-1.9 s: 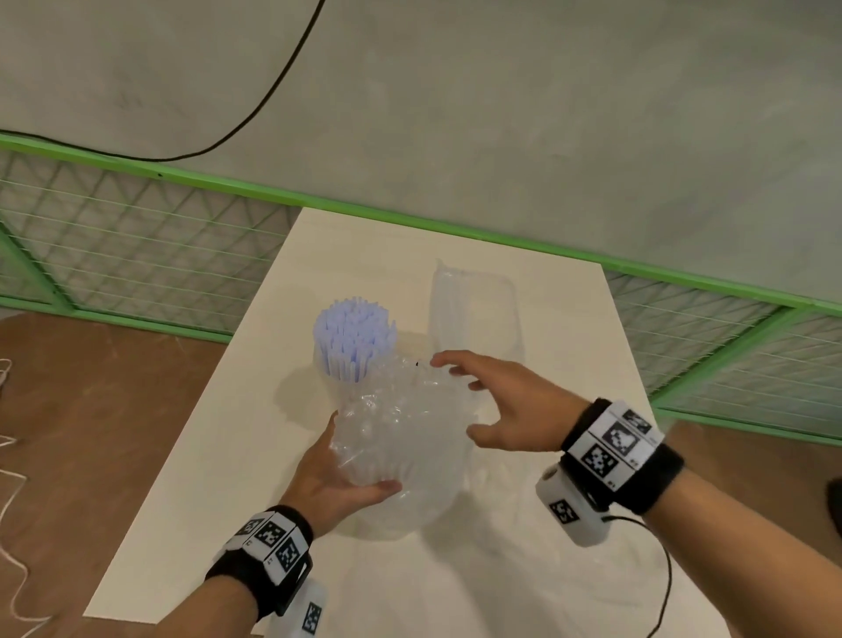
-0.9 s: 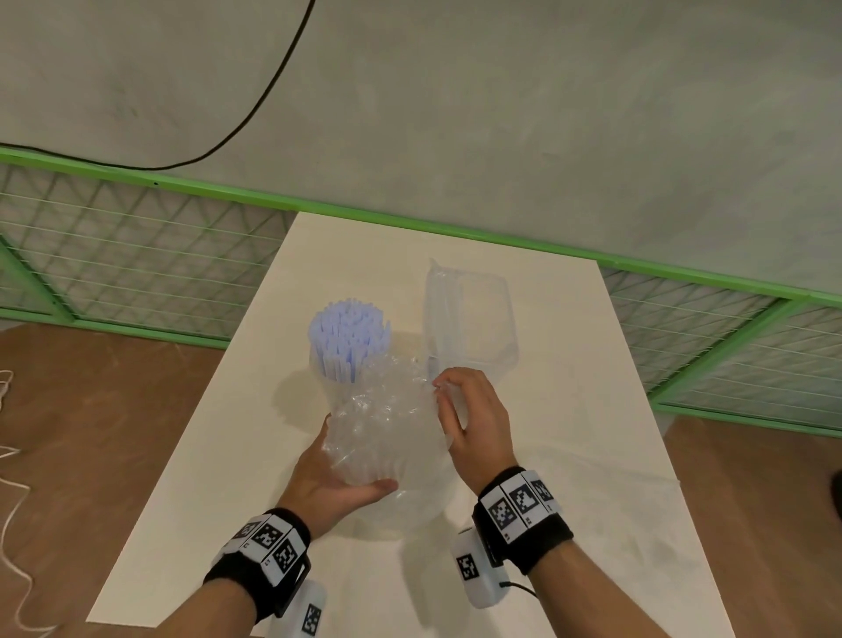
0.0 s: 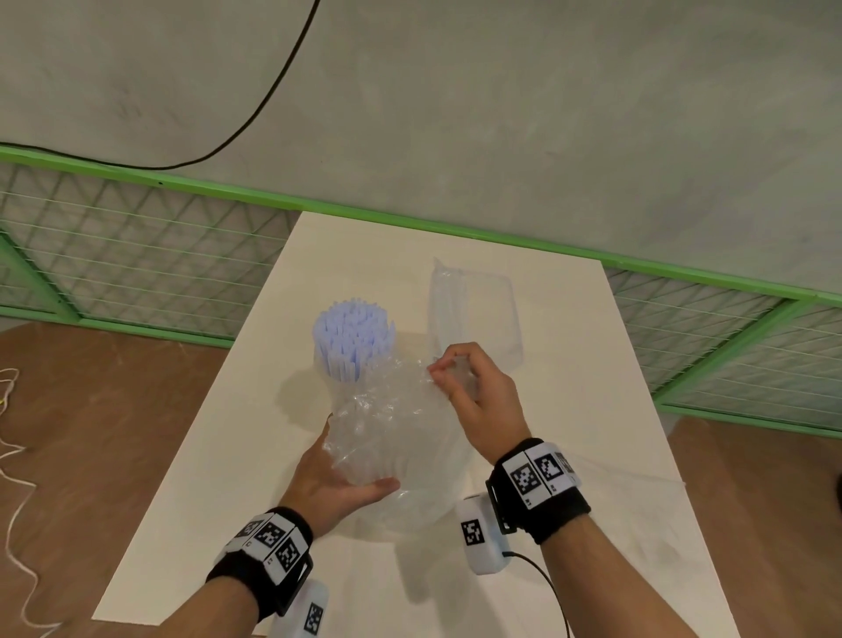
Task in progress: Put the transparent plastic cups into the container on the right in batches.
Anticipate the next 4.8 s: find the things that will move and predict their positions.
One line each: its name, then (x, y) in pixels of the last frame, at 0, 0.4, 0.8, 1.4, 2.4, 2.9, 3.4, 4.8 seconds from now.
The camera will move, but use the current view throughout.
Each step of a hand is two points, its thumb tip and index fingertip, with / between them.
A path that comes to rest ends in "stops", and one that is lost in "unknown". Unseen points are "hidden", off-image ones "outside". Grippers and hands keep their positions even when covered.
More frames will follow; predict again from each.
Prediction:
bunch of clear plastic straws: (458, 388) (469, 375) (457, 373) (467, 364) hidden hidden hidden hidden
left hand: (394, 486)/(370, 444) (397, 486)/(373, 439) (397, 483)/(374, 436) (398, 484)/(374, 436) (395, 488)/(372, 431) (397, 478)/(372, 427) (397, 473)/(361, 424) (397, 458)/(347, 409)
right hand: (438, 369)/(441, 365) (466, 335)/(466, 326) (442, 335)/(446, 325) (449, 322)/(464, 305) (469, 300)/(460, 285) (502, 377)/(490, 368) (491, 341)/(483, 324) (442, 279)/(438, 265)

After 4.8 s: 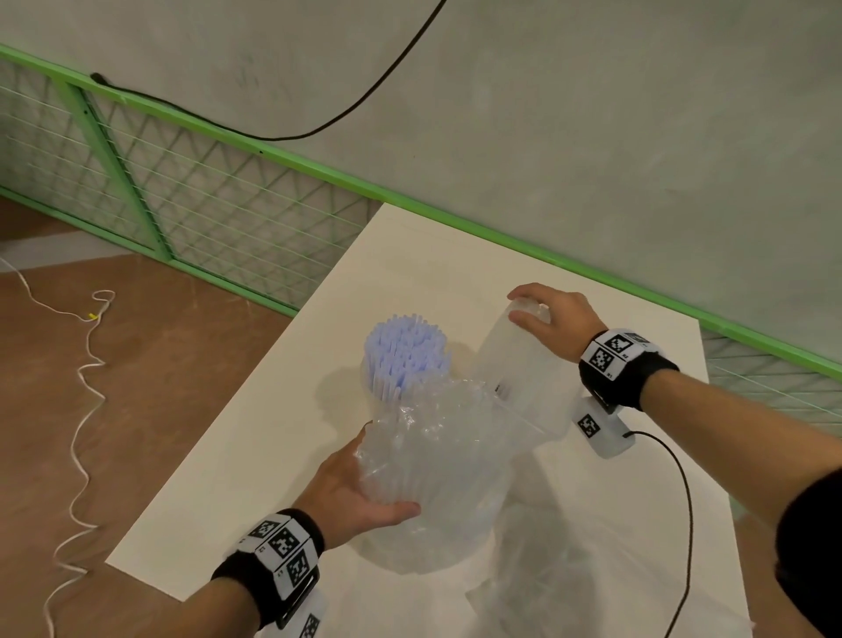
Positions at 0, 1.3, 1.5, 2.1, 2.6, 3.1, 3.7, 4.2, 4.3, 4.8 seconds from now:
bunch of clear plastic straws: hidden (497, 477) (494, 479) (486, 479) (489, 476) (510, 463) (651, 422) (553, 371) hidden hidden
left hand: (421, 504)/(380, 435) (409, 530)/(396, 466) (406, 529)/(394, 467) (407, 525)/(396, 465) (407, 526)/(394, 464) (409, 518)/(390, 469) (410, 519)/(392, 469) (408, 525)/(388, 470) (408, 521)/(387, 465) (408, 512)/(389, 461)
right hand: (514, 312)/(512, 295) (470, 487)/(482, 450) (466, 476)/(480, 448) (469, 469)/(473, 449) (473, 443)/(484, 429) (521, 405)/(528, 396) (741, 332)/(767, 316) (558, 310)/(553, 293) (532, 336)/(529, 310) (522, 328)/(532, 287)

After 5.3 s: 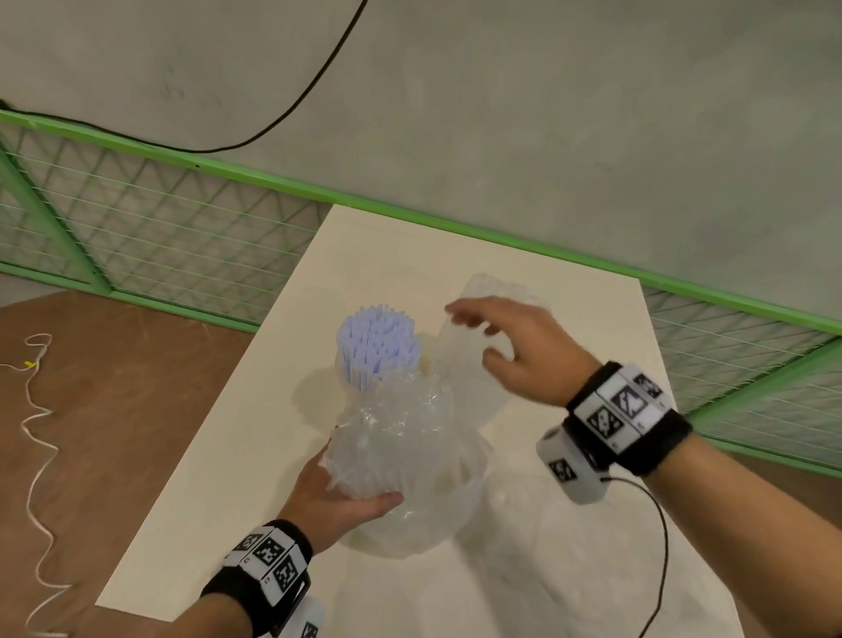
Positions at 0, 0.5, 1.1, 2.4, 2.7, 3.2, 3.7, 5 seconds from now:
bunch of clear plastic straws: hidden (455, 421) (458, 428) (474, 430) (610, 292) hidden hidden hidden
left hand: (403, 493)/(383, 453) (401, 500)/(377, 449) (398, 496)/(377, 461) (398, 496)/(375, 458) (403, 497)/(380, 449) (403, 486)/(377, 461) (404, 489)/(377, 446) (407, 479)/(376, 433)
right hand: (489, 353)/(450, 306) (441, 433)/(423, 380) (438, 414)/(440, 394) (473, 375)/(478, 349) (658, 212)/(682, 174) (499, 310)/(493, 283) (470, 310)/(480, 267) (467, 325)/(464, 273)

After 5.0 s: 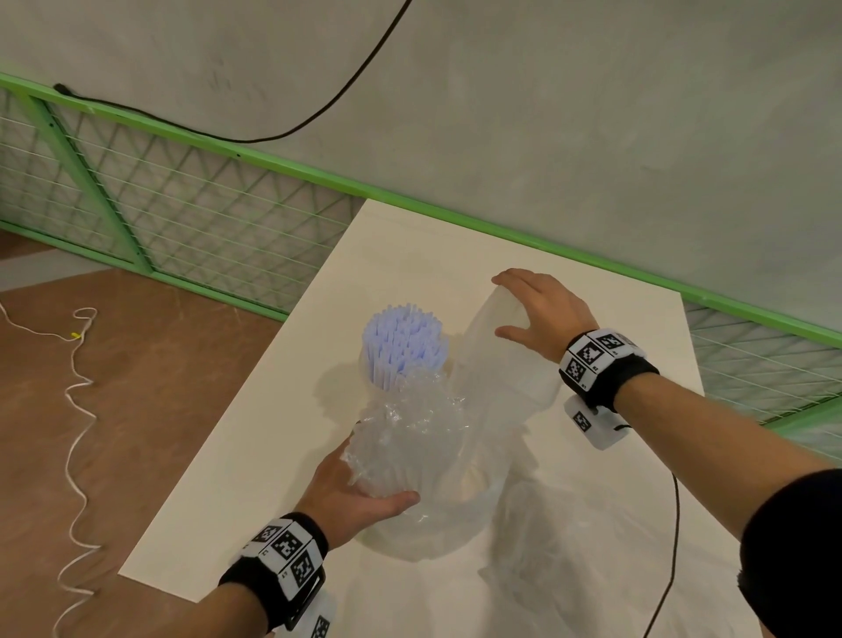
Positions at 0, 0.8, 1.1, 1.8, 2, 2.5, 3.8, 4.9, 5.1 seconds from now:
bunch of clear plastic straws: hidden hidden hidden (476, 464) (471, 471) (472, 488) (472, 463) (682, 303) (585, 308)
left hand: (425, 485)/(396, 435) (418, 492)/(393, 444) (417, 494)/(397, 452) (418, 497)/(399, 449) (417, 498)/(401, 455) (416, 504)/(400, 455) (417, 500)/(398, 450) (414, 500)/(394, 461) (414, 501)/(392, 456)
right hand: (495, 331)/(496, 276) (505, 332)/(520, 257) (505, 407)/(481, 355) (445, 471)/(451, 431) (440, 471)/(449, 449) (444, 476)/(452, 467) (460, 441)/(451, 416) (778, 208)/(816, 188) (623, 231)/(639, 205)

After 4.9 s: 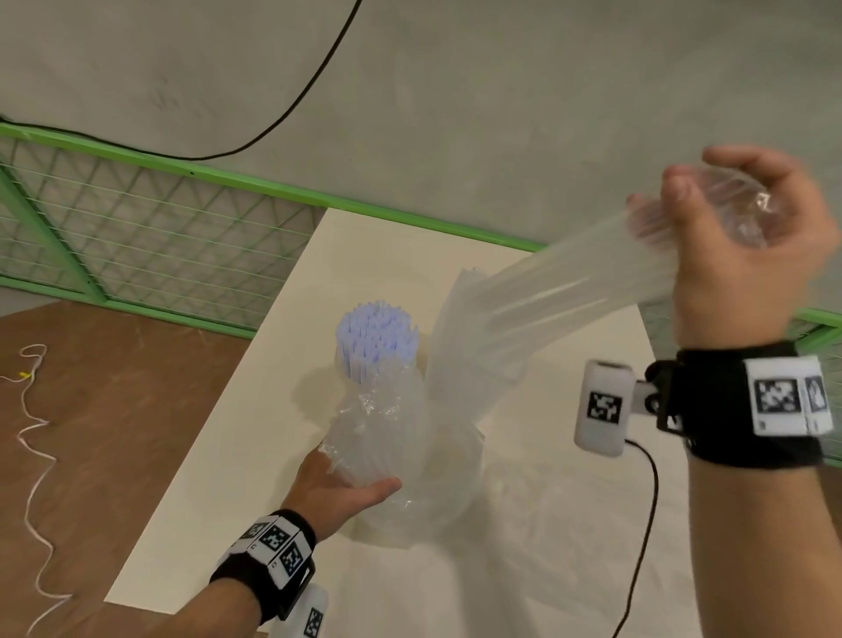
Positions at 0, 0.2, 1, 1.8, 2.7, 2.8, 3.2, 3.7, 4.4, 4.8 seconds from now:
bunch of clear plastic straws: (612, 270) (537, 287) hidden hidden hidden hidden hidden hidden hidden hidden
left hand: (400, 483)/(378, 451) (400, 483)/(375, 446) (400, 477)/(374, 432) (400, 481)/(369, 429) (397, 480)/(370, 433) (399, 478)/(371, 432) (398, 480)/(371, 432) (399, 482)/(368, 424) (396, 495)/(375, 446) (398, 493)/(378, 446)
right hand: (673, 182)/(701, 164) (561, 215)/(573, 191) (455, 342)/(454, 266) (483, 328)/(470, 284) (455, 322)/(465, 265) (454, 318)/(465, 269) (459, 334)/(466, 264) (460, 302)/(462, 248) (420, 416)/(394, 366) (415, 415)/(404, 383)

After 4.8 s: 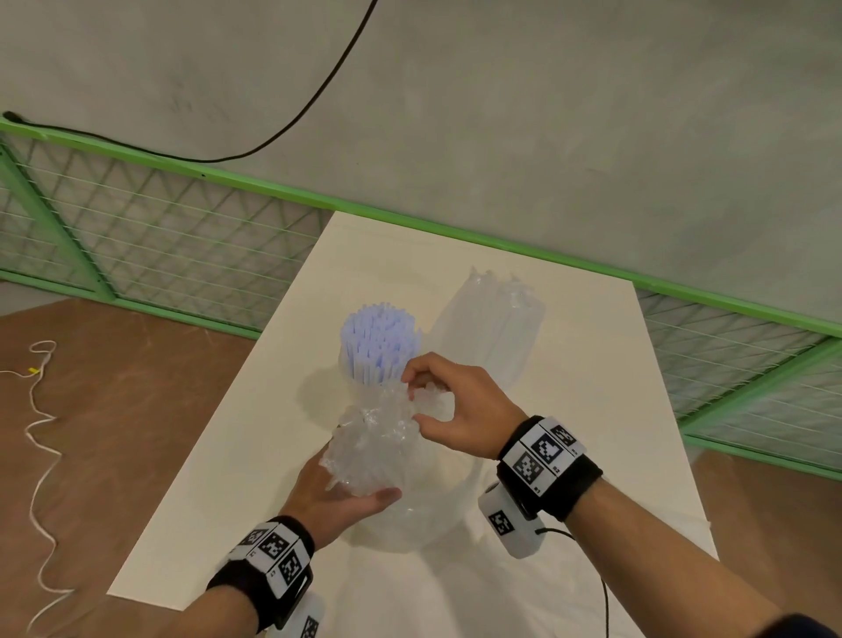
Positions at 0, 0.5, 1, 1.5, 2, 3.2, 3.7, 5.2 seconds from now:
left hand: (399, 493)/(380, 446) (400, 485)/(382, 443) (398, 485)/(382, 446) (396, 491)/(378, 446) (396, 488)/(377, 446) (400, 486)/(375, 441) (398, 484)/(374, 439) (398, 475)/(376, 444)
right hand: (417, 416)/(406, 384) (408, 416)/(394, 380) (413, 403)/(405, 375) (428, 388)/(421, 379) (439, 378)/(428, 363) (483, 308)/(476, 276) (463, 322)/(473, 299) (483, 389)/(441, 327)

